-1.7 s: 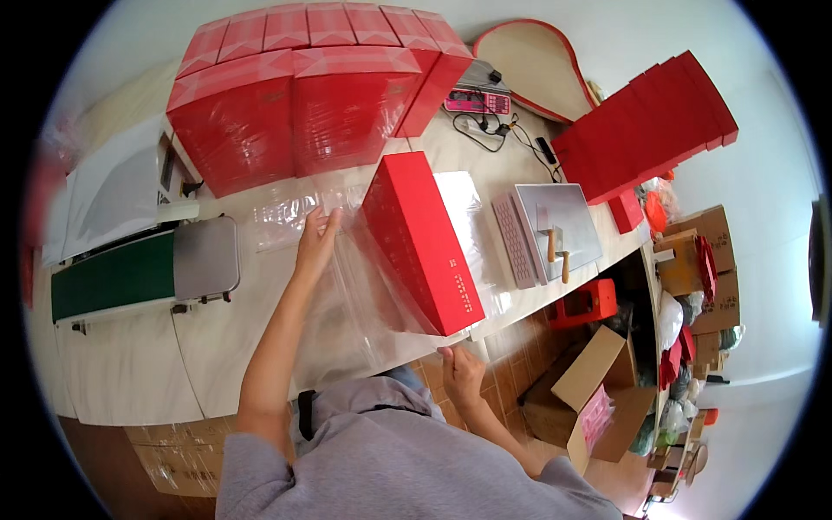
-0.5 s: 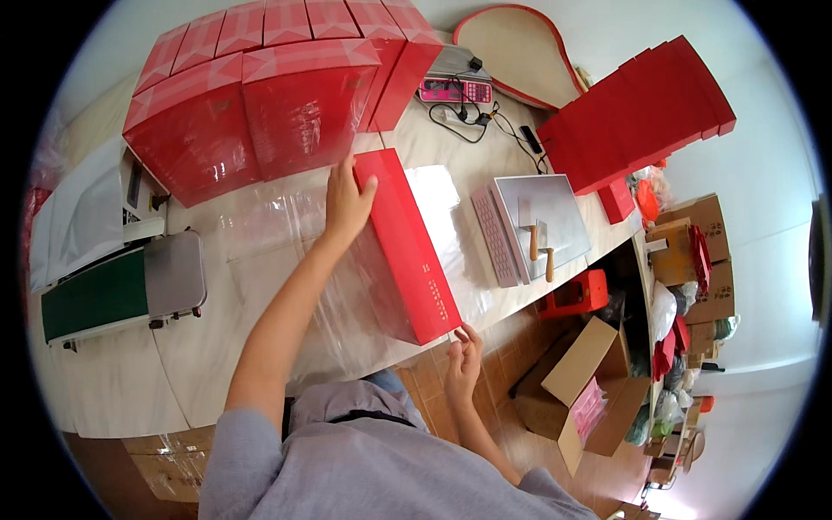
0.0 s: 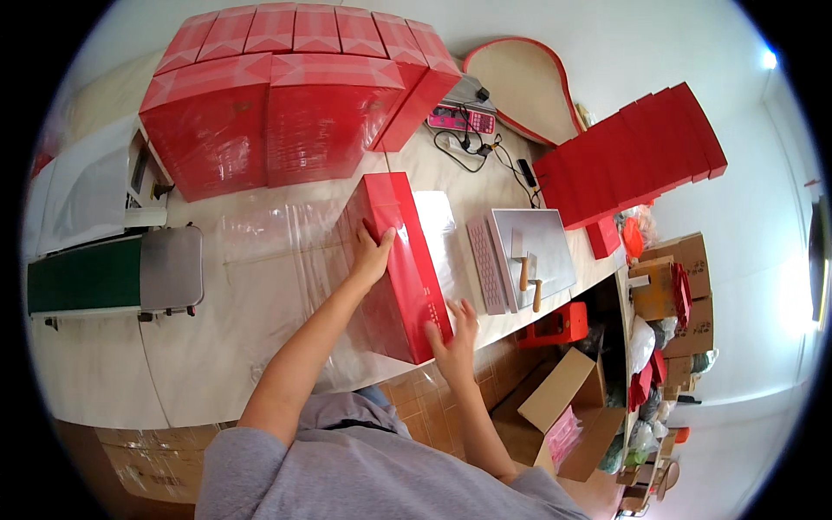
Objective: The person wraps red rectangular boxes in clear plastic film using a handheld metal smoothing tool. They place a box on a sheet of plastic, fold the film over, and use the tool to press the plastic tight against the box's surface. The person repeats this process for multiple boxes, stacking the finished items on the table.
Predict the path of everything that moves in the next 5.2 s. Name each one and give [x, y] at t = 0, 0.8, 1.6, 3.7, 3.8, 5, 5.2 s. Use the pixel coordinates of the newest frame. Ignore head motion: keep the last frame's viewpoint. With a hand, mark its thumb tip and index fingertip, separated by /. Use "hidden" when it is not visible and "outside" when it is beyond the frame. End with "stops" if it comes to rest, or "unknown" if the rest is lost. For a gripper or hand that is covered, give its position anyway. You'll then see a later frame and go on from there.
red rectangular box: [397, 266] [410, 267] [566, 225] [388, 279] [389, 261] [327, 292] [372, 395]
clear plastic film sheet: [386, 270] [401, 274] [554, 239] [396, 309] [395, 300] [334, 320] [370, 403]
left hand: [394, 228]/[360, 217] [323, 312]/[319, 304] [316, 329]/[319, 322] [353, 391]/[369, 395] [397, 371]/[417, 373] [300, 292]/[329, 277] [283, 269]/[318, 259]
right hand: [431, 325]/[451, 301] [420, 266]/[447, 224] [623, 244]/[647, 183] [449, 305]/[421, 232] [462, 285]/[426, 202] [489, 328]/[407, 244] [486, 399]/[408, 367]

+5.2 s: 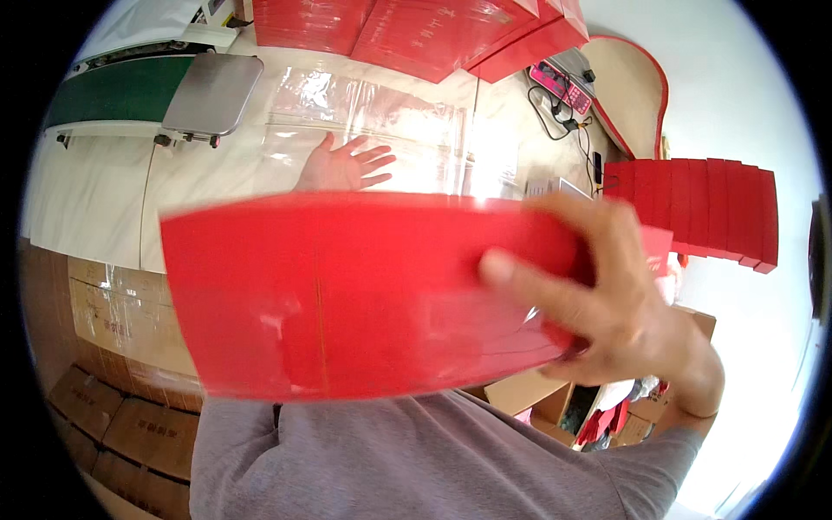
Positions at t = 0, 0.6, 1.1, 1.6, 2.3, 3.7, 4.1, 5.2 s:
red rectangular box: [397, 292] [390, 296] [392, 293] [399, 292] [398, 253] [395, 228] [397, 225] [388, 232]
clear plastic film sheet: [397, 299] [351, 281] [339, 239] [373, 237] [400, 241] [394, 231] [406, 230] [391, 235]
left hand: [334, 133]/[375, 138] [238, 206]/[268, 212] [300, 135]/[304, 162] [338, 184]/[339, 185] [372, 203]/[390, 185] [364, 262]/[376, 198] [357, 254]/[369, 191] [370, 269]/[382, 212]
right hand: [529, 352]/[487, 262] [429, 345]/[379, 309] [418, 340]/[377, 307] [411, 337]/[375, 301] [400, 287]/[379, 234] [416, 264]/[435, 220] [518, 242]/[514, 235] [504, 252]/[500, 250]

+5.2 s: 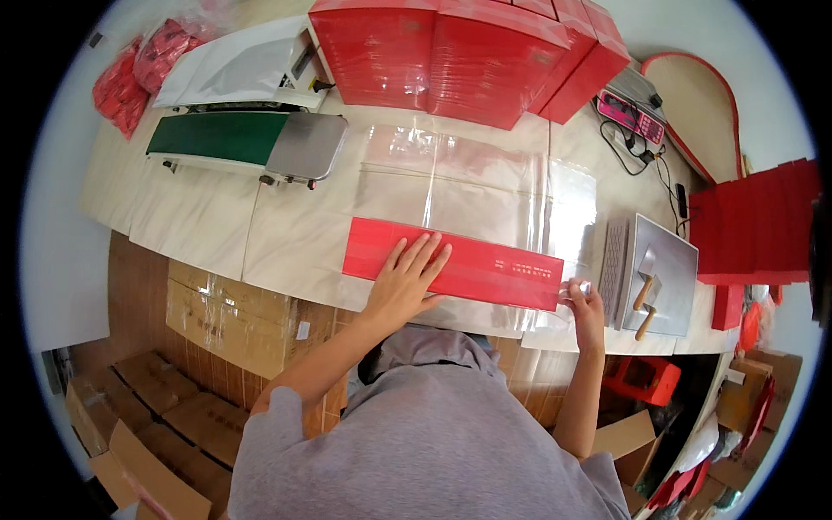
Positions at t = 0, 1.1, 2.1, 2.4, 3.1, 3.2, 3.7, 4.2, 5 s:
red rectangular box: [455, 264] [456, 264] [462, 274] [470, 276] [474, 272] stops
left hand: [440, 297]/[448, 245] [429, 295]/[419, 284] [435, 299]/[428, 285] [428, 299]/[427, 279] [421, 296]/[420, 276] [421, 296]/[423, 274] [425, 297]/[434, 268] [422, 293]/[423, 276] [425, 288]/[416, 279]
right hand: [572, 286]/[569, 286] [481, 299]/[470, 250] [482, 318]/[472, 281] [487, 383]/[499, 355] [493, 393]/[504, 370] [487, 387]/[503, 360] [441, 353]/[466, 328] [438, 318]/[448, 306] [577, 304]/[589, 300]

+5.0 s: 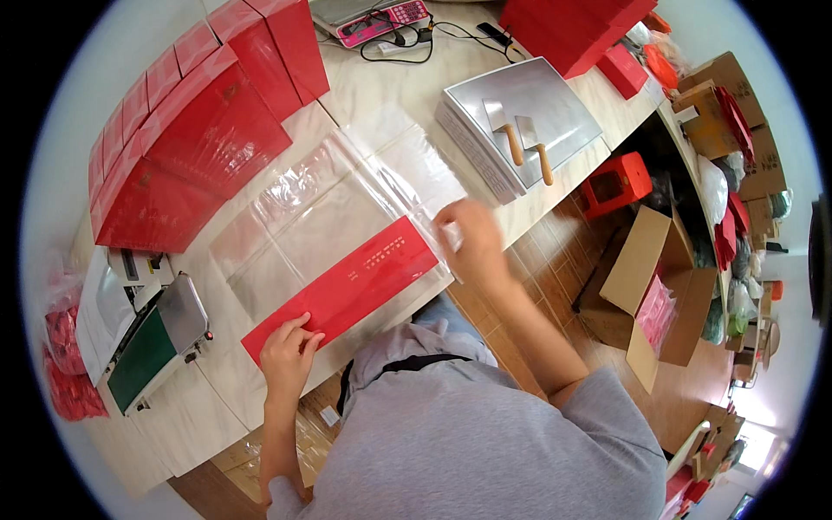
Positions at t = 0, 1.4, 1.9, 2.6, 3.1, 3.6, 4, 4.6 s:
red rectangular box: [343, 287] [329, 305] stops
clear plastic film sheet: [346, 291] [332, 309] stops
left hand: [320, 338]/[309, 339] [277, 357]/[271, 359] [277, 357]/[271, 359] [277, 359]/[269, 361] [272, 352]/[267, 356] stops
right hand: [436, 233]/[440, 221] [375, 290]/[373, 279] [395, 264]/[395, 258] [421, 252]/[425, 247] [419, 252]/[421, 246] [393, 267]/[395, 261] [391, 264]/[395, 258] [386, 260]/[384, 254]

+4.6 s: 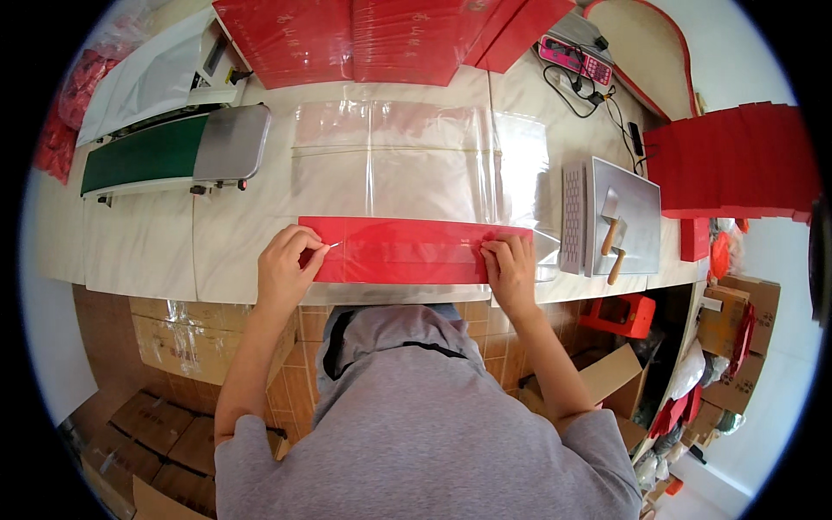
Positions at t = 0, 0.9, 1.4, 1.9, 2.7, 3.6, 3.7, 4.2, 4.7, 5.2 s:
metal smoothing trowel with wooden handle: [611, 209] [611, 209] [611, 209] [599, 203] [411, 296] [412, 232] [412, 230] [440, 214] [415, 260] [477, 256]
left hand: [324, 248]/[313, 249] [330, 249]/[325, 224] [330, 243]/[324, 219] [322, 244]/[315, 220] [333, 243]/[324, 219] stops
right hand: [484, 251]/[490, 246] [368, 272]/[349, 238] [502, 211]/[506, 192] [603, 226]/[614, 231] [466, 291]/[462, 279] [461, 248]/[462, 236] [462, 242]/[462, 231] [485, 238]/[488, 230] [433, 312]/[445, 309] [475, 303]/[487, 313]

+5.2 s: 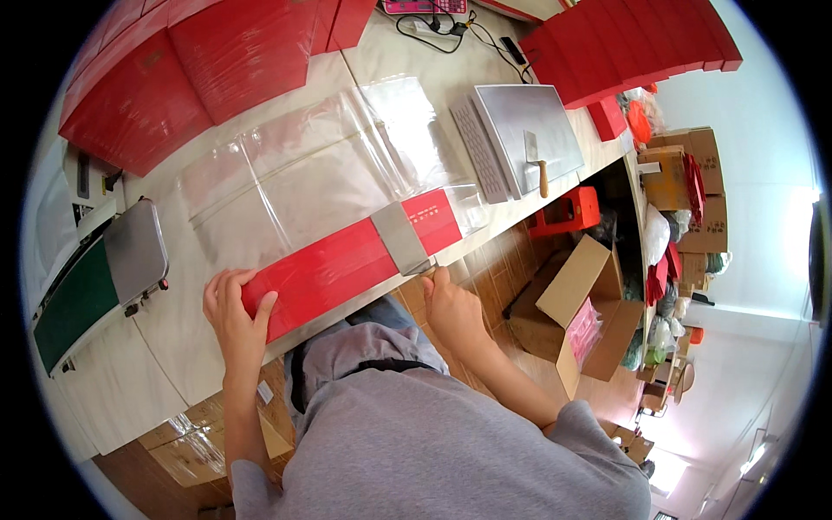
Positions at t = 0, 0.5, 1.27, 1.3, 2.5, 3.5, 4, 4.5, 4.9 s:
red rectangular box: [351, 264] [351, 264] [350, 264] [345, 265] [330, 274] stops
clear plastic film sheet: [355, 265] [355, 263] [354, 260] [349, 260] [336, 269] [328, 273] stops
metal smoothing trowel with wooden handle: [400, 238] [442, 216] [477, 205] [472, 203] [276, 299] [312, 280] [253, 343] [226, 307] [263, 252]
right hand: [422, 281]/[438, 284] [453, 257]/[467, 263] [502, 237]/[503, 235] [495, 238]/[495, 235] [336, 250]/[335, 241] [385, 245]/[380, 233] [321, 288]/[317, 275] [301, 257]/[302, 248] [340, 227]/[343, 218]

